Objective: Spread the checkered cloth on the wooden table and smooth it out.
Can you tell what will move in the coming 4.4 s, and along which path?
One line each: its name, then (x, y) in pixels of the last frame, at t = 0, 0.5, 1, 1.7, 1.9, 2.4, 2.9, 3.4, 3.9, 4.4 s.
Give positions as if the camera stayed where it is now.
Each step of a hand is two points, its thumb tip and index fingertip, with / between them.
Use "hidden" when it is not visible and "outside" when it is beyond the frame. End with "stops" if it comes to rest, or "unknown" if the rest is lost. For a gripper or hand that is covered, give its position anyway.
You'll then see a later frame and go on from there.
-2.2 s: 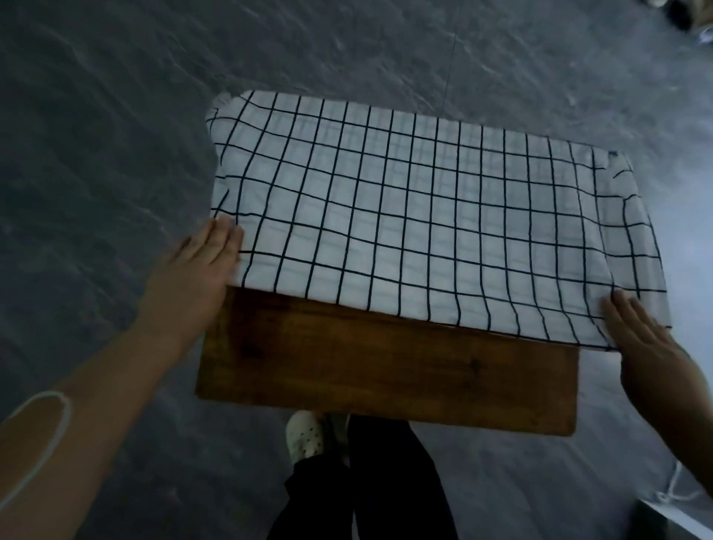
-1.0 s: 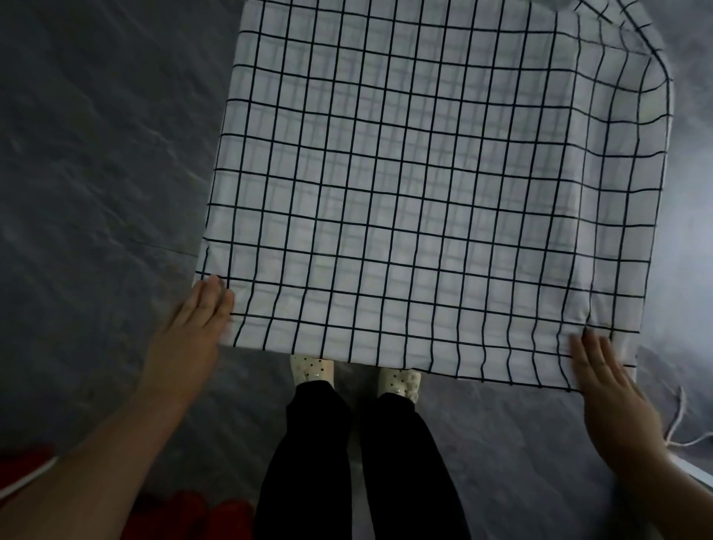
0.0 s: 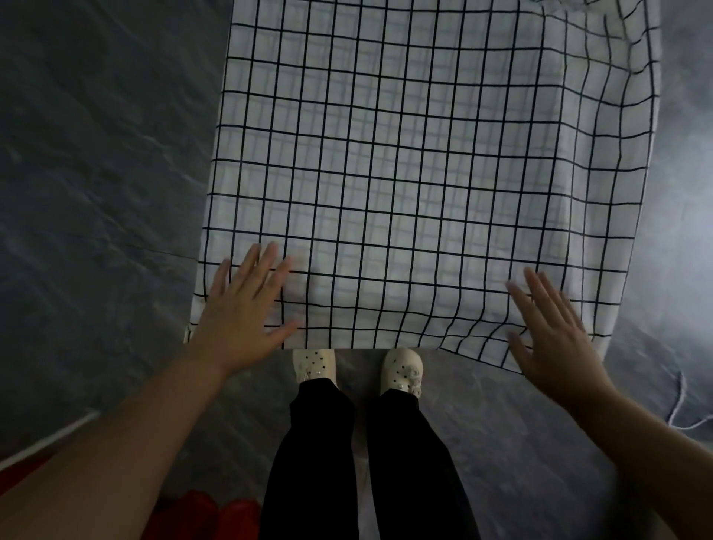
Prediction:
white checkered cloth: (423, 178) (416, 150) (426, 151) (465, 131) (458, 127) (462, 124) (467, 127) (482, 105) (456, 123) (446, 143)
left hand: (303, 317)/(288, 253) (336, 298)/(326, 212) (407, 142)/(396, 104) (500, 95)/(488, 57) (499, 93)/(487, 55) (502, 98)/(488, 60) (510, 103)/(494, 65) (531, 24)/outside (522, 42)/outside (569, 142)/(572, 101)
right hand: (503, 332)/(512, 278) (422, 300)/(450, 214) (483, 153)/(494, 107) (640, 17)/(659, 30) (633, 31)/(622, 65) (642, 13)/(634, 35) (651, 26)/(639, 50) (579, 17)/outside (597, 19)/(618, 4) (605, 173)/(583, 193)

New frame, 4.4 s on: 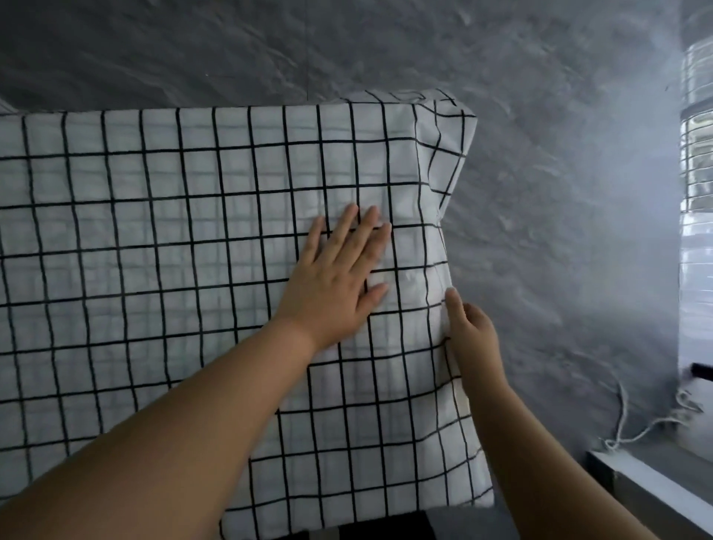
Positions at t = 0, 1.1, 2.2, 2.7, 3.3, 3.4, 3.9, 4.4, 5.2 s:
white checkered cloth: (234, 306) (242, 324) (257, 308) (253, 300) (242, 304) (241, 306) (257, 311) (261, 305) (203, 306)
left hand: (385, 280)/(380, 222) (356, 310)/(342, 247) (390, 317)/(386, 257) (365, 312)/(367, 254) (354, 287)/(351, 230) (354, 288)/(351, 231) (328, 200)/(307, 140) (332, 191)/(309, 128) (112, 200)/(65, 147)
right hand: (449, 289)/(438, 303) (480, 333)/(459, 341) (479, 398)/(490, 442) (494, 320)/(458, 327) (453, 239)/(441, 241) (461, 237)/(451, 236) (462, 170)/(445, 188) (463, 134)/(452, 156) (314, 158)/(333, 99)

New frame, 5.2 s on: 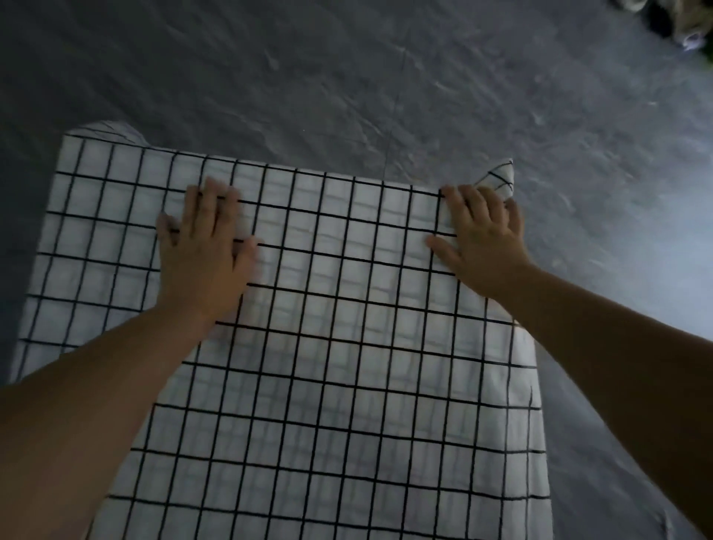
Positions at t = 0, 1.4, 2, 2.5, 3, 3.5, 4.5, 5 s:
white checkered cloth: (301, 345) (227, 358) (254, 414) (275, 405) (253, 409) (296, 391) (273, 388) outside
left hand: (250, 238)/(228, 190) (62, 421)/(63, 366) outside (29, 539)/outside outside/(341, 491) (367, 527)/(369, 460) outside/(360, 494) outside
right hand: (427, 235)/(450, 188) (104, 378)/(114, 325) outside/(159, 527) outside/(202, 501) (357, 526)/(382, 474) (481, 538)/(523, 492) outside outside

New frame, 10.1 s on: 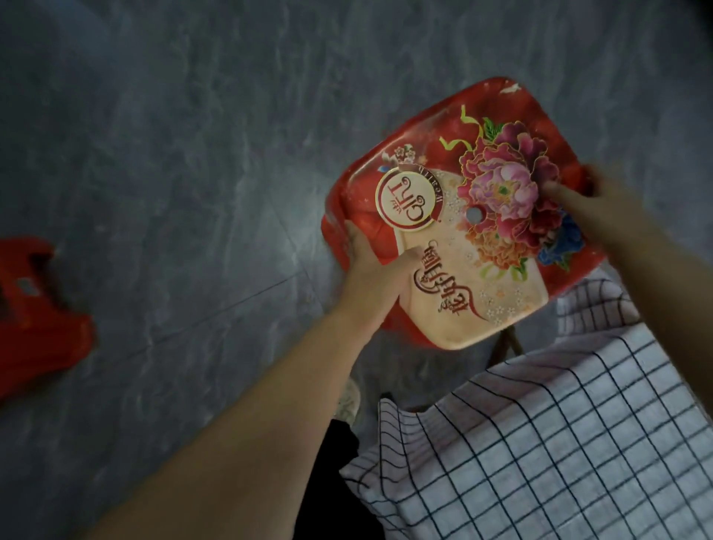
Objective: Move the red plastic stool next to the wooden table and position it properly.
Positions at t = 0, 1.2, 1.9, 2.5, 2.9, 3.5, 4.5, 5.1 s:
red stool with floral seat: (466, 217) (464, 251) stops
plain red plastic stool: (33, 317) (33, 317) outside outside outside hidden hidden outside
left hand: (427, 247)/(356, 213) outside outside outside unknown
right hand: (538, 183)/(551, 171) (91, 190)/(122, 158) outside outside outside unknown

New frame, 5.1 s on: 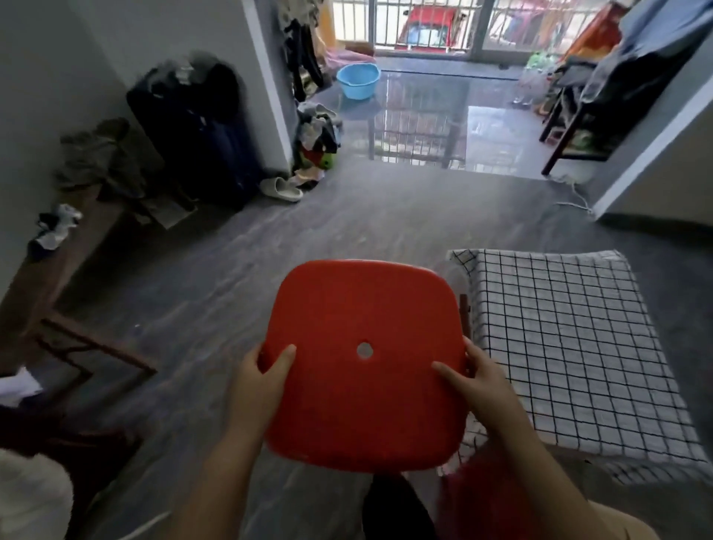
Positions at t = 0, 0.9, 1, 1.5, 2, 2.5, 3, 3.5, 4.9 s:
plain red plastic stool: (365, 359) (385, 312) (385, 307) (400, 242) hidden hidden hidden hidden hidden
left hand: (298, 340)/(287, 342) (363, 300)/(341, 293) (365, 298)/(340, 290) (488, 129)/(482, 76) unknown
right hand: (431, 362)/(444, 332) (419, 313)/(427, 308) (421, 304)/(434, 300) (605, 182)/(628, 170) unknown

